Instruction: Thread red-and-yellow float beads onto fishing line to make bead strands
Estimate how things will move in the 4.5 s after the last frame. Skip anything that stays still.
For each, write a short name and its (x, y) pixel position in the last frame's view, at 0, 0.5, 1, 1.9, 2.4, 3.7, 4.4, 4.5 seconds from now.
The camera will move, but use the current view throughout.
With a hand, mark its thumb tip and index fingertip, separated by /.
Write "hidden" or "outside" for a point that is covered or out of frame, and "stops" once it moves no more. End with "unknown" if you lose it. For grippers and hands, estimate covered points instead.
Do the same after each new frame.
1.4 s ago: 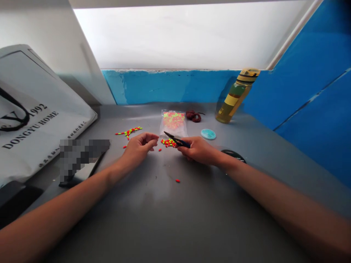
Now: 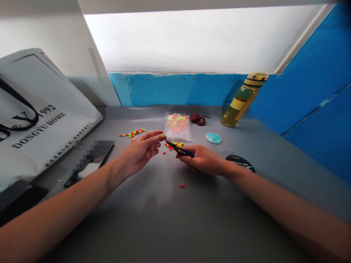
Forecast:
left hand: (162, 137)/(161, 133) (161, 137)/(162, 135) (161, 136)/(161, 133) (162, 137)/(162, 133) (162, 138)/(162, 133) (163, 137)/(164, 139) stops

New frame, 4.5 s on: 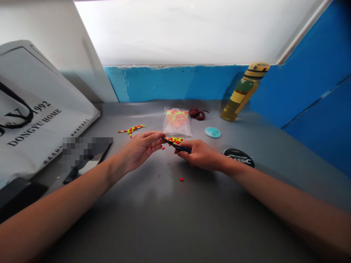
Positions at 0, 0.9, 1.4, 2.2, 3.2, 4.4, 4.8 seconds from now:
black pliers: (179, 148) (175, 155) (177, 160) stops
red float bead: (182, 179) (182, 179) (182, 179) (182, 179) (194, 174) hidden hidden
thin clear fishing line: hidden hidden hidden (166, 152) (171, 148) stops
left hand: (162, 134)/(164, 135) (170, 135)/(171, 138) (171, 138)/(172, 138) (171, 138)/(174, 139) (169, 141)/(169, 145) (172, 148)/(173, 150) (172, 149)/(172, 150)
right hand: (177, 153)/(175, 155) (170, 164)/(172, 145) (169, 157)/(161, 139) (169, 156)/(163, 142) (172, 150)/(173, 157) (175, 152)/(176, 157) (176, 151)/(176, 157)

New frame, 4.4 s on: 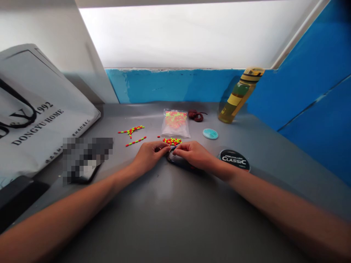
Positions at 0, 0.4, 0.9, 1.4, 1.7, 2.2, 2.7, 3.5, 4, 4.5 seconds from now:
black pliers: (175, 159) (175, 159) (175, 159) (175, 159) (175, 159) (175, 159) (175, 159) (175, 156) (189, 136) (189, 132)
red float bead: hidden hidden hidden hidden hidden hidden hidden (162, 186) (168, 183) (175, 178)
thin clear fishing line: (172, 148) (172, 149) (172, 150) (171, 150) (172, 150) (170, 149) (165, 149) (163, 148) (163, 144) (164, 144)
left hand: (170, 148)/(171, 150) (170, 149)/(170, 151) (169, 149)/(170, 151) (169, 150)/(170, 153) (169, 152)/(171, 154) (168, 146)/(169, 149) (160, 139)/(160, 141) (164, 143)/(154, 148) stops
right hand: (173, 152)/(174, 158) (174, 152)/(174, 157) (174, 151)/(175, 157) (175, 152)/(174, 156) (174, 151)/(173, 156) (174, 150)/(175, 157) (170, 159)/(178, 171) (174, 159)/(178, 162) (181, 141)/(189, 142) (182, 136)/(185, 135)

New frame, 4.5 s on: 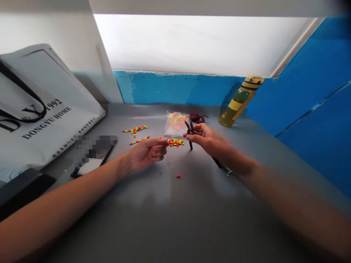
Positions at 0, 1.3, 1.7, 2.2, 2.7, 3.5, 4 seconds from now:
black pliers: (192, 134) (186, 148) (184, 151) (182, 152) (182, 148) (191, 143) (193, 141)
thin clear fishing line: (168, 144) (169, 146) (172, 148) (173, 147) (173, 146) (180, 163) (182, 166)
left hand: (166, 141)/(158, 147) (169, 143)/(159, 150) (171, 147)/(164, 150) (173, 144)/(166, 152) (174, 140)/(171, 150) (182, 156)/(184, 167) (184, 167)/(187, 167)
right hand: (185, 137)/(188, 136) (180, 150)/(187, 154) (178, 156)/(182, 157) (174, 153)/(178, 159) (174, 148)/(175, 155) (181, 140)/(186, 149) (183, 138)/(186, 145)

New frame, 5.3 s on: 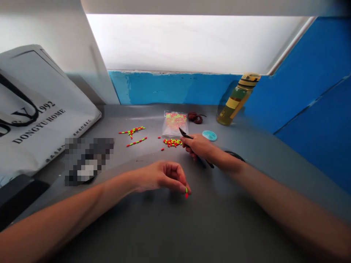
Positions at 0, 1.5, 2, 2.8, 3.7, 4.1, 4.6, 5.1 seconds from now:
black pliers: (190, 141) (190, 141) (191, 141) (191, 140) (188, 142) (188, 141) (187, 141) (179, 151)
yellow float bead: (186, 190) (188, 200) (188, 200) (189, 201) (178, 192) stops
red float bead: (187, 196) (189, 206) (189, 206) (191, 206) (181, 198) stops
red float bead: (162, 150) (162, 150) (162, 150) (162, 150) hidden hidden hidden (164, 140)
thin clear fishing line: (186, 187) (188, 197) (188, 197) (188, 198) hidden hidden hidden hidden
left hand: (187, 192)/(182, 184) (190, 202)/(185, 194) (190, 203)/(185, 195) (190, 204)/(185, 197) (165, 152)/(167, 142) (165, 152)/(167, 147) (161, 150)/(163, 150) (166, 142)/(165, 141)
right hand: (180, 139)/(183, 146) (180, 139)/(183, 146) (181, 138)/(184, 146) (182, 138)/(184, 145) (179, 140)/(182, 148) (179, 141)/(182, 148) (179, 141)/(182, 148) (173, 154)/(179, 163)

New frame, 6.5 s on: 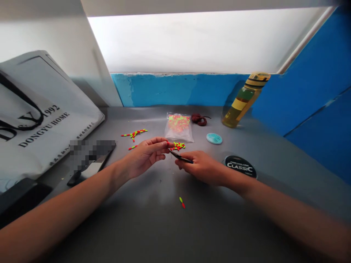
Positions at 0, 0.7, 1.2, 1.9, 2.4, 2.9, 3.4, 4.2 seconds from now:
left hand: (168, 143)/(168, 142) (168, 144)/(168, 142) (168, 145)/(168, 142) (167, 144)/(167, 141) (167, 144)/(167, 141) (168, 144)/(167, 141) (167, 145)/(168, 142) (170, 148)/(173, 151)

